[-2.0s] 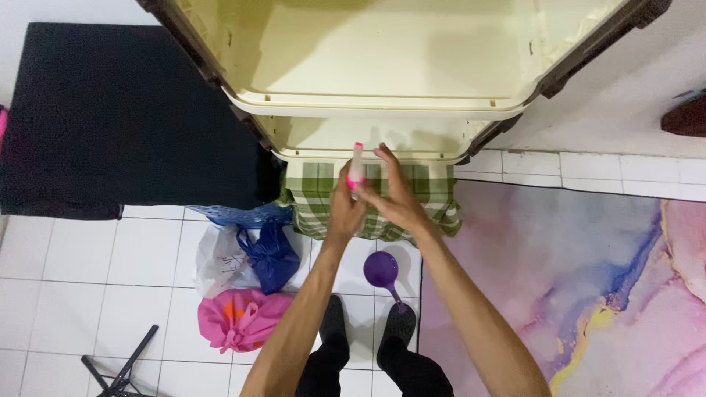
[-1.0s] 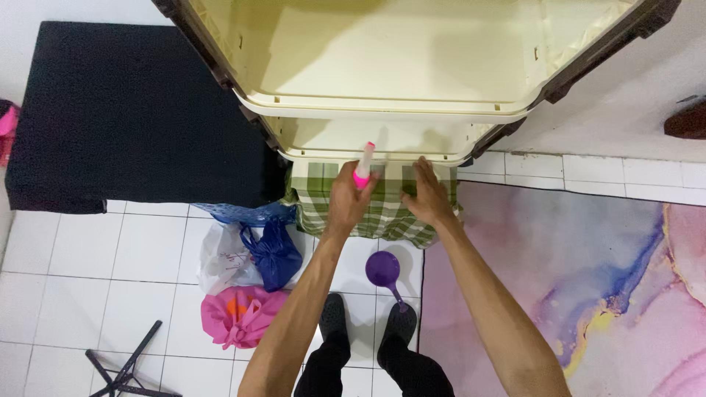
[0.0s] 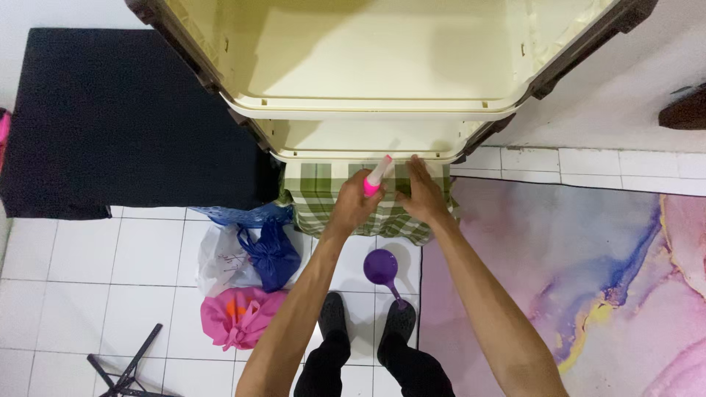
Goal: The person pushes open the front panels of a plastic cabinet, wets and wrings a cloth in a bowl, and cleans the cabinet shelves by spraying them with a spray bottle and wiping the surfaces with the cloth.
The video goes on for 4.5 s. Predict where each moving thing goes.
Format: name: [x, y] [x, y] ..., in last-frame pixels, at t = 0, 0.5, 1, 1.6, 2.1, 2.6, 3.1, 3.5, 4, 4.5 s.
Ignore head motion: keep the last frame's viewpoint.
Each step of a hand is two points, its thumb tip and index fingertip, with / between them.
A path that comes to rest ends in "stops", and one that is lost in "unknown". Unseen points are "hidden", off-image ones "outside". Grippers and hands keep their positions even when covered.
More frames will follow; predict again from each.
clear spray bottle with pink nozzle: [372, 185] [355, 183] [365, 188] [364, 224] [367, 262] [365, 302] [358, 280] [354, 271] [353, 261] [352, 258]
left hand: [383, 188]/[375, 180] [368, 182]/[358, 177] [374, 191]/[372, 163] [384, 224]/[372, 203] [362, 276]/[366, 249] [366, 313]/[364, 289] [361, 281]/[355, 268] [355, 273]/[356, 262] [350, 264]/[350, 252] [349, 261]/[350, 251]
right hand: [397, 195]/[412, 161] [397, 197]/[410, 162] [369, 216]/[383, 173] [360, 236]/[367, 204] [363, 278]/[370, 245] [368, 312]/[365, 292] [356, 282]/[361, 268] [351, 275]/[356, 261] [350, 265]/[357, 256] [351, 261]/[357, 253]

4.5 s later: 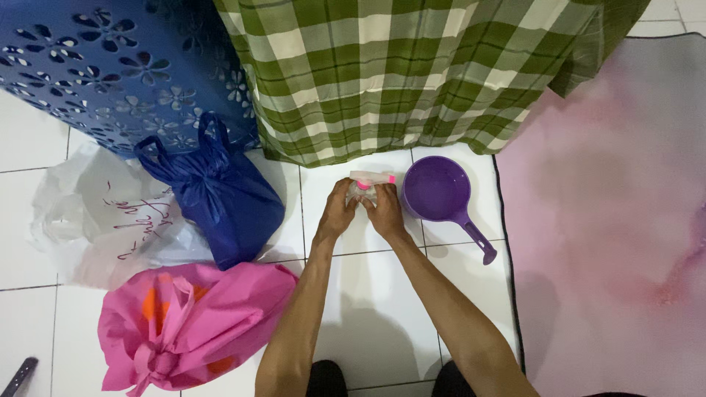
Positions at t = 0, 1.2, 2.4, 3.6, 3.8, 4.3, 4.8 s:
clear spray bottle with pink nozzle: [363, 190] [387, 227] stops
left hand: [357, 198]/[356, 179] [433, 253]/[352, 78] unknown
right hand: [360, 198]/[370, 184] [526, 262]/[583, 158] unknown

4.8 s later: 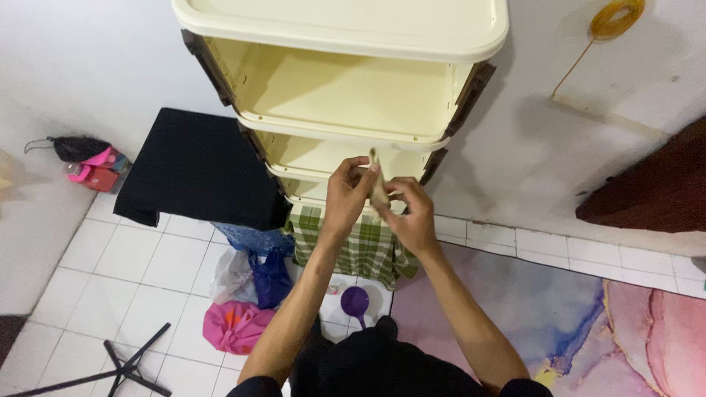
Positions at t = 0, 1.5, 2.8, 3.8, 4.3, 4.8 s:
pale yellow cloth: [378, 185] [354, 164] [352, 193] [353, 191] [347, 182] [346, 193]
left hand: [374, 169]/[372, 167] [346, 172]/[351, 159] [336, 190]/[342, 161] [323, 181]/[338, 178] [332, 171]/[341, 155] [344, 170]/[343, 169]
right hand: [371, 209]/[381, 192] [356, 172]/[358, 165] [369, 187]/[370, 168] [385, 194]/[377, 198] [332, 196]/[351, 170] [350, 188]/[359, 170]

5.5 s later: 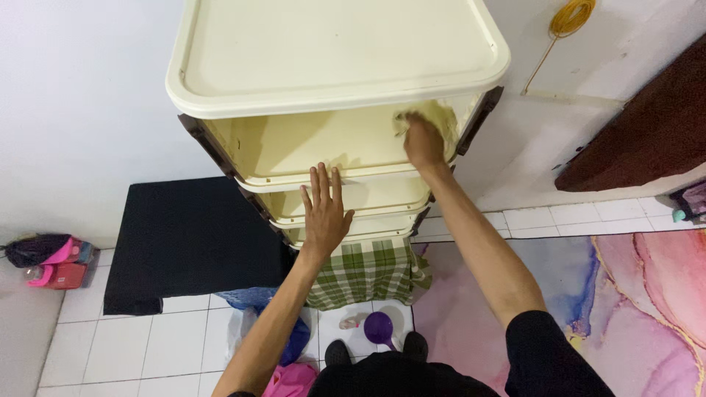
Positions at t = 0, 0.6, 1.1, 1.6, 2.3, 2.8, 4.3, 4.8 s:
pale yellow cloth: [421, 118] [377, 131] [342, 141] [350, 138] [360, 134] [408, 153] [412, 121] [391, 127]
right hand: [417, 123]/[409, 103] [402, 106]/[400, 96] [340, 149]/[327, 138] [392, 99]/[394, 93] [375, 145]/[359, 135] [415, 162]/[407, 149] [415, 122]/[407, 103] [389, 127]/[384, 125]

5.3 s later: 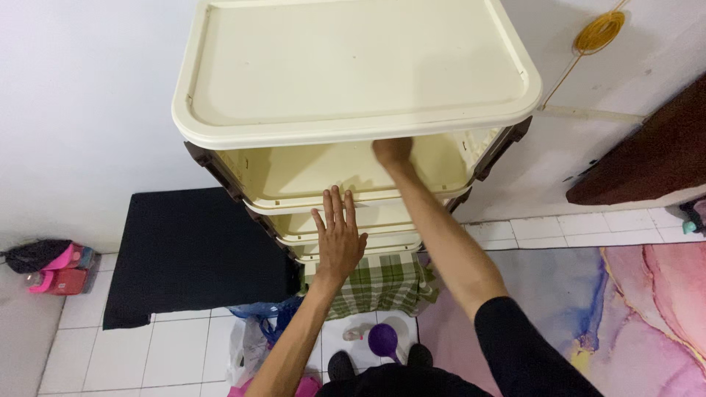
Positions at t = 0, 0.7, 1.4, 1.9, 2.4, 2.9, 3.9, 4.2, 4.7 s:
pale yellow cloth: [388, 154] [364, 171] [305, 188] [385, 191] [290, 199] [305, 182] [306, 160] [292, 151] [371, 152]
left hand: [368, 237]/[347, 194] [377, 231]/[334, 189] [306, 208]/[299, 190] [370, 214]/[382, 189] [288, 215]/[287, 192] [315, 203]/[313, 181] [308, 152]/[301, 141] [312, 151]/[295, 139] [386, 177]/[381, 153]
right hand: [380, 136]/[379, 126] [372, 169]/[366, 168] [400, 204]/[396, 186] stops

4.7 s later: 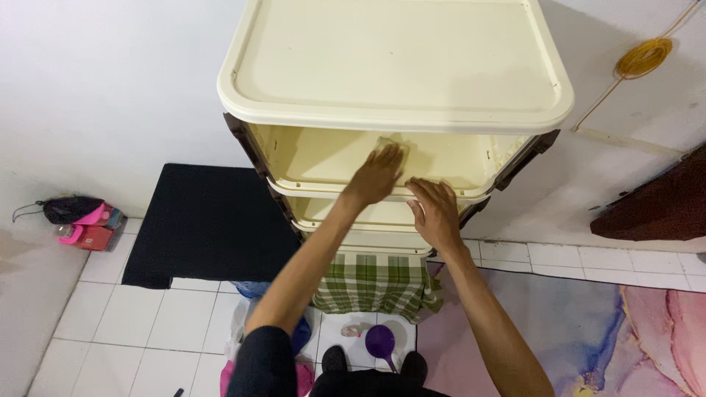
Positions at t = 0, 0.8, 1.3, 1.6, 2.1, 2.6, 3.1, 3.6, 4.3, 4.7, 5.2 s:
pale yellow cloth: [388, 148] [298, 143] [384, 138] [322, 134] [347, 134] [374, 161] [311, 172] [365, 182] [291, 180] [385, 179] [329, 186]
left hand: [399, 173]/[398, 150] [315, 155]/[305, 139] [396, 153]/[387, 128] [332, 139]/[331, 141] [361, 144]/[352, 119] [374, 184]/[385, 164] [318, 197]/[320, 171] [353, 210]/[373, 182] [299, 206]/[292, 176] [385, 209]/[390, 179] [327, 221]/[331, 188]
right hand: [411, 202]/[409, 184] [411, 202]/[409, 184] [410, 200]/[407, 183] [411, 200]/[409, 182] [411, 199]/[409, 182] [411, 199]/[409, 182] [409, 200]/[407, 182] [409, 200]/[408, 180] [432, 206]/[445, 181] [438, 209]/[449, 182] [438, 211]/[448, 183]

